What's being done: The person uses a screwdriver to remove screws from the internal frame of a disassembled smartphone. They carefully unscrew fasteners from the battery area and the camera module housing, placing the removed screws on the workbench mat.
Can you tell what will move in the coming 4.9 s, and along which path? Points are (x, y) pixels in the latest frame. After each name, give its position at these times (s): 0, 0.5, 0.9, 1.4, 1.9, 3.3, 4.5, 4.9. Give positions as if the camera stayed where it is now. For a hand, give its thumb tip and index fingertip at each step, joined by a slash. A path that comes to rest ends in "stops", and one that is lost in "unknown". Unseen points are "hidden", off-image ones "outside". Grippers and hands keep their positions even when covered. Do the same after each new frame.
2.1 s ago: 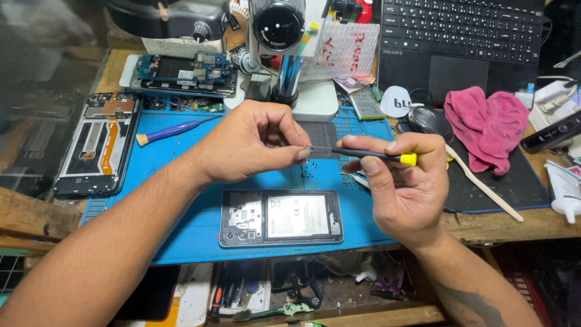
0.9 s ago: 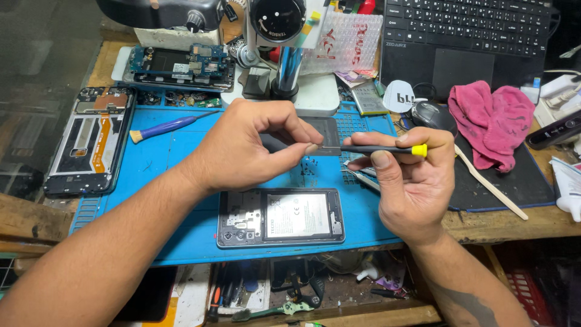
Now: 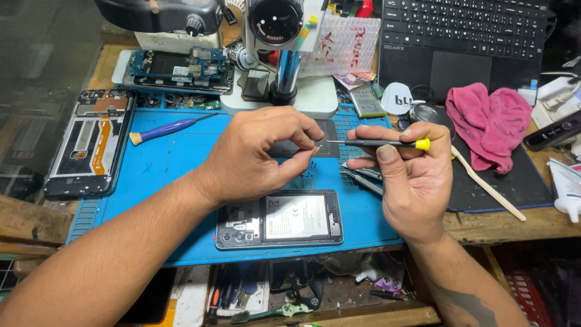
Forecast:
black precision screwdriver with yellow cap: (378, 143) (375, 149) (402, 158) (404, 166) (390, 168) (378, 172) (351, 175) (349, 175)
tiny screw: (318, 148) (322, 146) (328, 157) (337, 171) (334, 171) (330, 174) hidden hidden
left hand: (310, 154)/(304, 149) (314, 155)/(314, 145) (318, 167)/(328, 155) (329, 174)/(330, 165) (328, 179)/(326, 173) (325, 182)/(323, 175) (308, 254)/(301, 191) (307, 255)/(301, 189)
right hand: (384, 147)/(403, 133) (376, 154)/(400, 140) (400, 161)/(453, 133) (404, 170)/(456, 143) (387, 174)/(433, 145) (372, 180)/(411, 156) (353, 175)/(360, 148) (344, 175)/(357, 147)

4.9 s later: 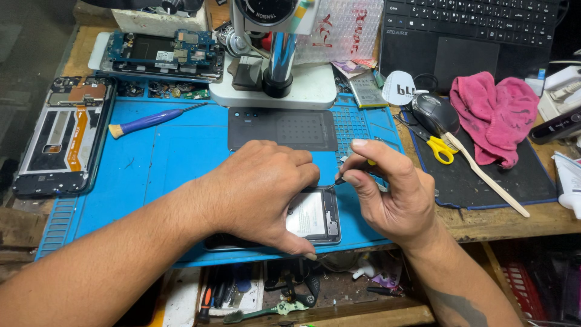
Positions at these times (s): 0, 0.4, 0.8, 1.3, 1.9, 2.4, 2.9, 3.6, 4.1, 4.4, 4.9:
black precision screwdriver with yellow cap: (350, 174) (350, 170) (349, 169) (354, 170) (341, 169) (344, 168) (346, 167) (366, 140) (354, 143) (352, 143) (357, 149)
left hand: (305, 256)/(299, 187) (304, 256)/(293, 187) (304, 256)/(294, 185) (302, 255)/(290, 189) (299, 255)/(291, 189) (303, 253)/(290, 190) (303, 255)/(291, 189) (303, 259)/(311, 194) (291, 181)/(288, 164) (296, 187)/(304, 165) (319, 170)/(303, 157)
right hand: (345, 173)/(360, 144) (353, 175)/(363, 137) (339, 160)/(353, 131) (332, 174)/(350, 149) (336, 185)/(343, 149) (329, 176)/(343, 140) (336, 171)/(343, 138) (359, 139)/(383, 125) (347, 143)/(366, 128) (347, 144)/(367, 128) (353, 150)/(378, 135)

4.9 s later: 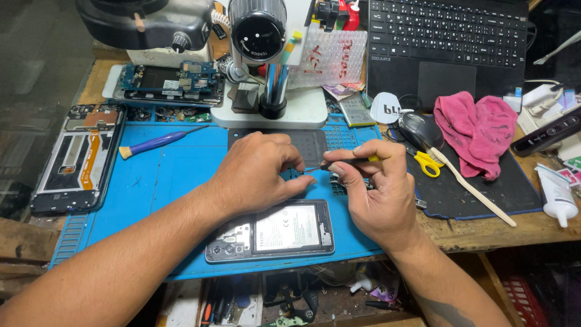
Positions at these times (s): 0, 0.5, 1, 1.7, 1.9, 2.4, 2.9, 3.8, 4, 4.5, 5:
black precision screwdriver with yellow cap: (343, 163) (351, 162) (354, 160) (358, 162) (351, 167) (339, 176) (350, 162) (352, 161) (345, 168) (339, 173) (337, 174)
left hand: (311, 184)/(296, 172) (305, 183)/(299, 175) (313, 182)/(305, 176) (313, 182)/(307, 177) (311, 181)/(302, 177) (312, 183)/(305, 178) (302, 180)/(301, 176) (284, 188)/(299, 175) (283, 189)/(293, 179) (283, 193)/(287, 187) (283, 197)/(290, 189)
right hand: (340, 165)/(361, 151) (345, 163)/(370, 150) (346, 160)/(370, 148) (352, 163)/(374, 144) (340, 171)/(363, 146) (324, 182)/(341, 158) (337, 167)/(361, 134) (346, 163)/(365, 146) (340, 170)/(360, 156) (334, 177)/(352, 162) (331, 177)/(349, 164)

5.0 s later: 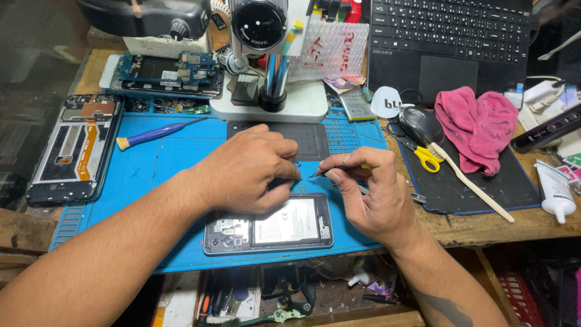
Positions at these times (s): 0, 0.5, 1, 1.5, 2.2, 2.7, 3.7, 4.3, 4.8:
black precision screwdriver with yellow cap: (340, 169) (342, 167) (337, 170) (336, 174) (349, 175) (341, 174) (345, 180) (348, 177) (344, 173)
left hand: (284, 191)/(292, 183) (284, 192)/(294, 183) (281, 194)/(290, 186) (299, 193)/(298, 177) (304, 187)/(298, 177) (309, 200)/(304, 180) (298, 255)/(304, 196) stops
right hand: (333, 172)/(352, 159) (335, 168)/(355, 154) (331, 175)/(347, 160) (332, 176)/(353, 163) (339, 179)/(365, 167) (340, 177)/(354, 149) (348, 175)/(352, 146) (336, 193)/(354, 147) (340, 187)/(351, 144)

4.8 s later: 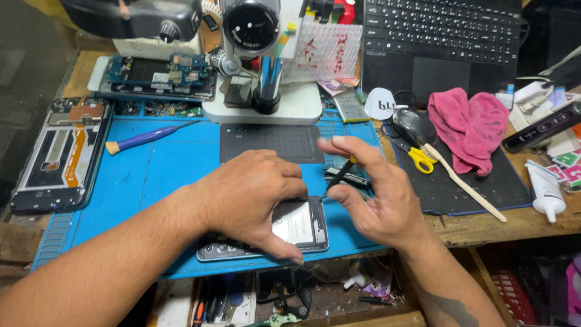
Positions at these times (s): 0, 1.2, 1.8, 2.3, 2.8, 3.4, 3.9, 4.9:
black precision screwdriver with yellow cap: (339, 176) (349, 165) (344, 163) (336, 159) (331, 161) (343, 170) (353, 169) (354, 171)
left hand: (292, 260)/(298, 199) (287, 232)/(299, 210) (272, 174)/(282, 160) (278, 188)/(290, 173) (280, 190)/(286, 178) (299, 182)/(293, 171) (304, 182)/(296, 175) (306, 186)/(300, 177)
right hand: (335, 190)/(346, 147) (343, 161)/(358, 138) (342, 164)/(354, 137) (333, 160)/(341, 144) (330, 162)/(337, 145) (340, 176)/(356, 160) (346, 173)/(368, 152) (347, 178)/(372, 155)

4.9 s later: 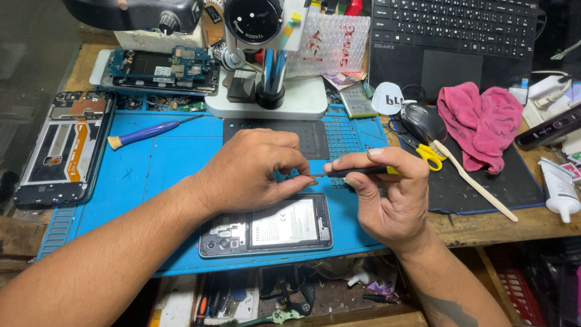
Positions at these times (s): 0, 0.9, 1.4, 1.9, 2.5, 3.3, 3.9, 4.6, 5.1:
black precision screwdriver with yellow cap: (359, 171) (343, 200) (341, 202) (331, 198) (302, 259) outside outside (279, 322) (256, 292)
green USB cable plug: hidden hidden hidden hidden hidden outside outside (310, 317) hidden
left hand: (309, 185)/(302, 175) (296, 244)/(303, 189) (296, 247)/(302, 190) (295, 248)/(301, 189) (294, 250)/(297, 193) outside outside/(221, 307) outside/(268, 314) (234, 307)/(236, 291)
right hand: (351, 177)/(378, 153) (350, 199)/(353, 167) (333, 210)/(342, 175) (327, 211)/(341, 180) (311, 231)/(303, 211) outside/(299, 317) outside/(290, 318) outside/(298, 326) outside/(291, 280)

